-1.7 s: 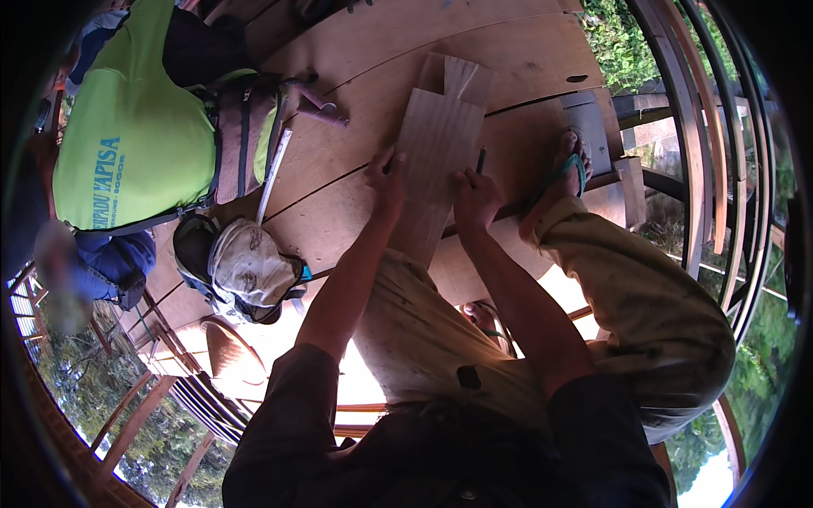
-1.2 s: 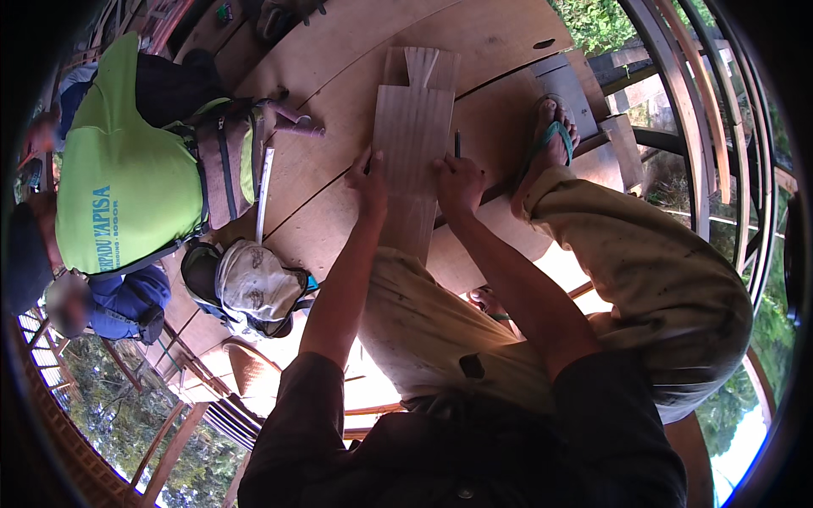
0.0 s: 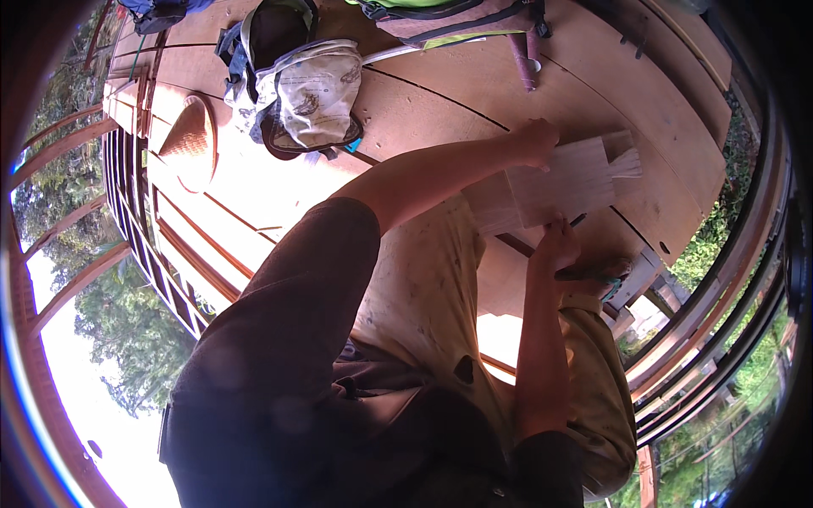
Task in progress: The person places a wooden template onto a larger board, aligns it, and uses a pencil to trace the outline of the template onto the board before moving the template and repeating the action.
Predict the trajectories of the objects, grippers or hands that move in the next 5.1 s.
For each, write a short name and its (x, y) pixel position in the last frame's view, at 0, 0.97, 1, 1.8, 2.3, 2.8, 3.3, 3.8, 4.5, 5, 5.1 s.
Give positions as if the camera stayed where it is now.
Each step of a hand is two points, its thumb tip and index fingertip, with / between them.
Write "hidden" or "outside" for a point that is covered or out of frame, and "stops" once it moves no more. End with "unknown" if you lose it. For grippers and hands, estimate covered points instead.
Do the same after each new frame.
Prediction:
blue pencil: (575, 221) (569, 223) (570, 223) (565, 224) (566, 222) (565, 223) (563, 223) (561, 222) (564, 223) (555, 230) (557, 233)
left hand: (543, 168)/(543, 148) (539, 171)/(531, 154) (539, 172)/(530, 155) (535, 171)/(530, 153) (531, 169)/(528, 150) (533, 172)/(530, 152) (531, 174)/(529, 152) (528, 174)/(525, 149) (528, 174)/(524, 150) (537, 175)/(539, 154) (538, 176)/(540, 156)
right hand: (559, 210)/(557, 209) (550, 216)/(551, 213) (550, 216)/(551, 213) (547, 216)/(544, 215) stops

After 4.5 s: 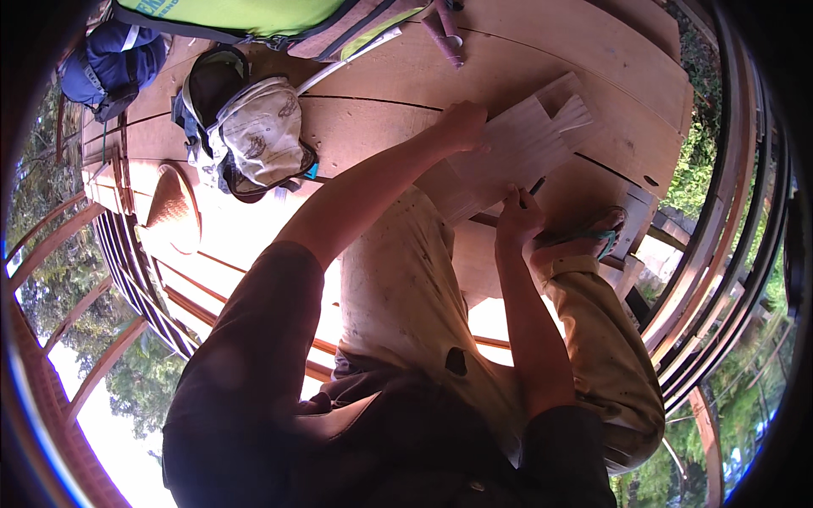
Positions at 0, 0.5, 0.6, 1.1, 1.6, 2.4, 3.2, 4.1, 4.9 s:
blue pencil: (536, 188) (529, 198) (532, 200) (530, 197) (539, 206) (444, 182) (441, 188) (449, 172) (612, 239)
left hand: (484, 150)/(474, 129) (493, 149)/(490, 128) (494, 149)/(492, 129) (492, 145)/(489, 128) (490, 146)/(485, 126) (490, 148)/(484, 125) (490, 149)/(483, 126) (491, 149)/(483, 129) (490, 152)/(479, 123)
right hand: (512, 187)/(514, 187) (514, 192)/(512, 189) (510, 190)/(508, 188) (513, 188)/(508, 190) (514, 207)/(516, 195) (455, 208)/(445, 183) (455, 203)/(450, 186) (448, 188)/(448, 167) (634, 235)/(623, 229)

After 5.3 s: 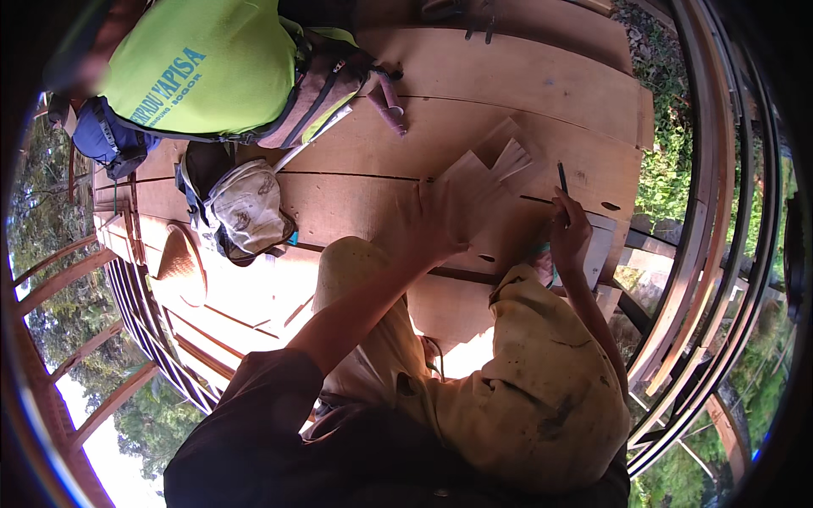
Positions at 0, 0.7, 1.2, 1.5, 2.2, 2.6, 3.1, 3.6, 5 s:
notched wooden template: (465, 194) (475, 186) stops
blue pencil: (563, 182) (537, 127) (533, 130) (535, 128) (537, 131) (534, 129) (569, 156) (571, 186) (522, 173)
left hand: (465, 245)/(446, 177) (471, 236)/(452, 165) (470, 237)/(454, 166) (473, 235)/(455, 165) (470, 222)/(462, 173) (464, 224)/(454, 168) (470, 239)/(456, 169) (464, 239)/(451, 168) (470, 246)/(450, 167)
right hand: (559, 204)/(559, 187) (528, 140)/(529, 130) (529, 141)/(527, 131) (530, 139)/(527, 130) (531, 142)/(530, 132) (528, 141)/(527, 133) (574, 166)/(574, 150) (567, 185)/(566, 180) (522, 175)/(522, 172)

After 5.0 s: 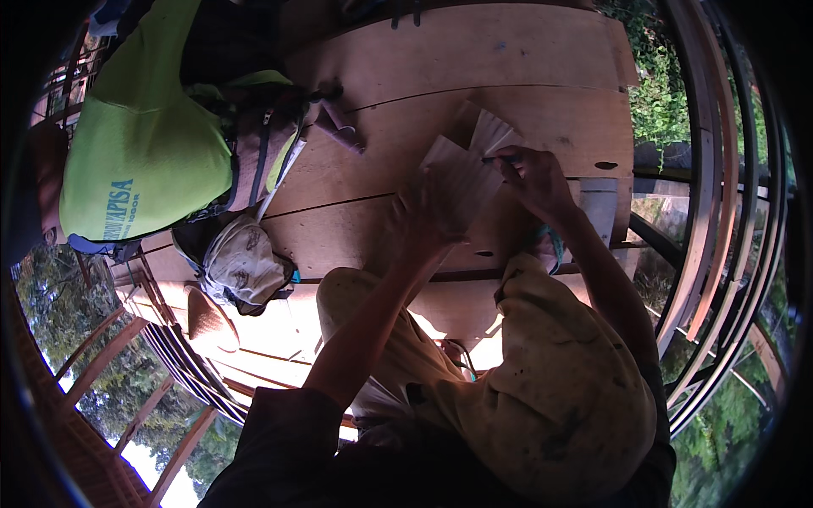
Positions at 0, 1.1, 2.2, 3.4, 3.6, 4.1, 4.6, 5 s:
blue pencil: (500, 159) (497, 159) (540, 101) (540, 118) (561, 181) (522, 200) stops
left hand: (468, 244)/(425, 170) (467, 242)/(425, 169) (469, 243)/(425, 171) (487, 184)/(436, 139) (474, 180)/(430, 143) (452, 173)/(429, 151) stops
right hand: (500, 162)/(501, 157) (500, 167)/(495, 156) (536, 96)/(538, 94) (531, 120)/(529, 110) (541, 166)/(543, 164) (497, 193)/(504, 202) stops

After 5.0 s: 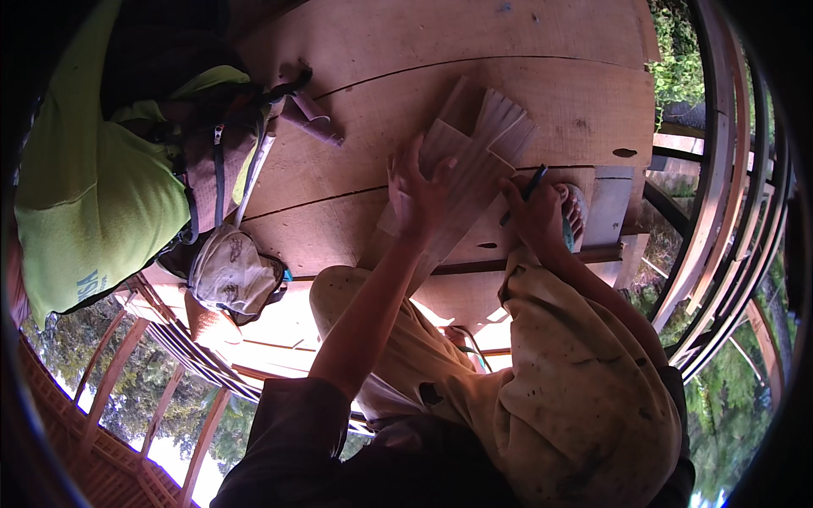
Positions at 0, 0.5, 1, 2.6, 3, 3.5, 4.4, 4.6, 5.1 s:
blue pencil: (530, 187) (529, 186) (529, 187) (521, 192) (519, 193) (517, 193) (551, 166) (524, 169) (518, 171)
left hand: (449, 160)/(419, 135) (448, 160)/(420, 134) (449, 160)/(420, 134) (468, 187)/(417, 131) (470, 190)/(416, 134) (465, 190)/(415, 136) (471, 186)/(418, 131) stops
right hand: (502, 181)/(509, 189) (502, 181)/(509, 189) (501, 182)/(508, 191) (499, 187)/(503, 195) (497, 187)/(502, 197) (497, 190)/(502, 196) (529, 161)/(531, 162) (516, 173)/(515, 155) (510, 175)/(507, 153)

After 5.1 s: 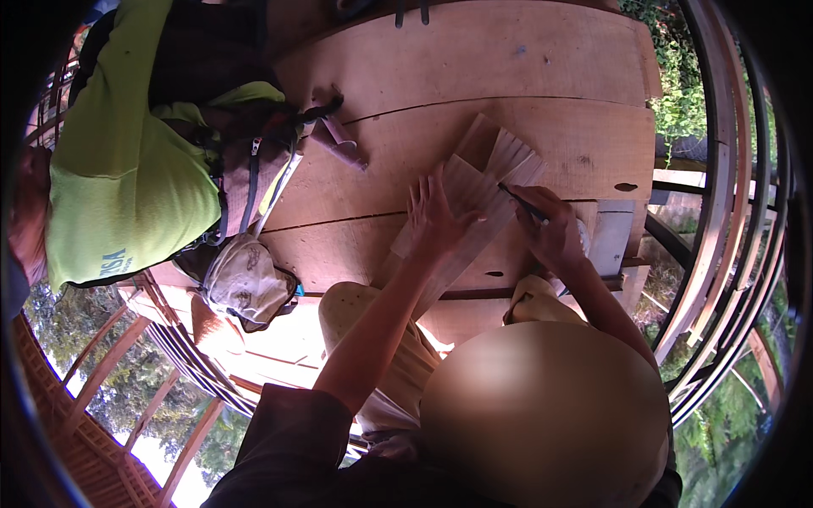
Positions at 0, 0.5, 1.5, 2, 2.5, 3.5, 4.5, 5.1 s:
blue pencil: (525, 203) (549, 220) (580, 161) (500, 146) (481, 143) (521, 83) (473, 142) (569, 52)
right hand: (517, 207)/(515, 186) (542, 224)/(539, 206) (573, 164)/(566, 144) (488, 150)/(487, 141) (472, 148)/(470, 141) (525, 89)/(522, 82) (480, 151)/(476, 147) (560, 61)/(557, 55)

